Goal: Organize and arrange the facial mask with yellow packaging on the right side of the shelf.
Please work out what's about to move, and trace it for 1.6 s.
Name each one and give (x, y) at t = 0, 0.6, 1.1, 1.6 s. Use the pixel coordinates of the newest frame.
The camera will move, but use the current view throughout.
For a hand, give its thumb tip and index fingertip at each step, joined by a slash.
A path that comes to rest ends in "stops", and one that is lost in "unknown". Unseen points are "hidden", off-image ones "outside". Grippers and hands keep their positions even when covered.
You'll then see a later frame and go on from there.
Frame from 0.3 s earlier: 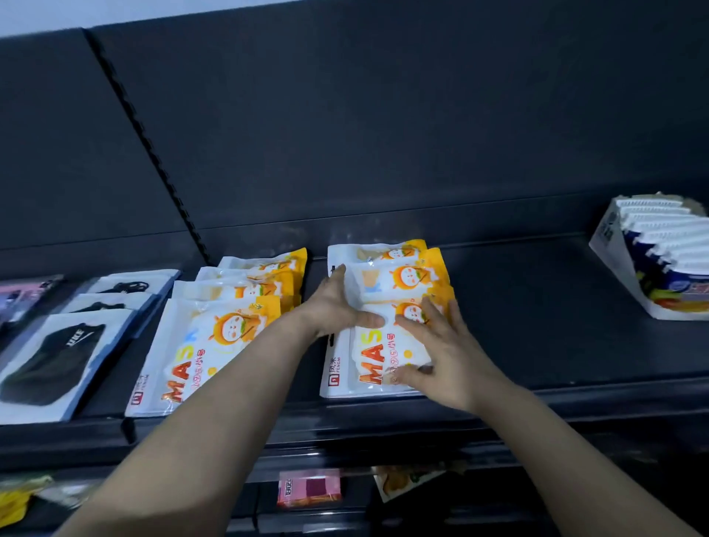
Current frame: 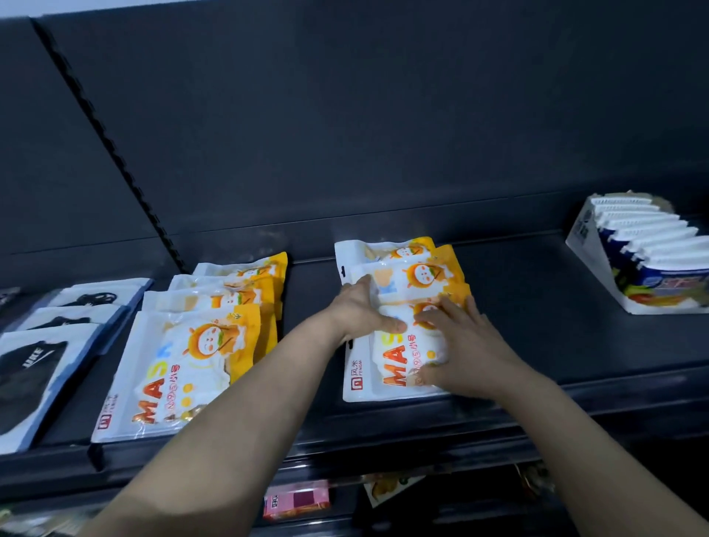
stack of yellow and white mask packs: (403, 319) (422, 317) stops
stack of yellow and white mask packs: (199, 343) (199, 343) (184, 352) (201, 347)
left hand: (414, 331)/(382, 290) (231, 304)/(197, 270) (218, 341)/(184, 307) (234, 332)/(193, 305)
right hand: (412, 371)/(414, 310) (260, 357)/(265, 306) (217, 381)/(238, 313) (237, 379)/(254, 311)

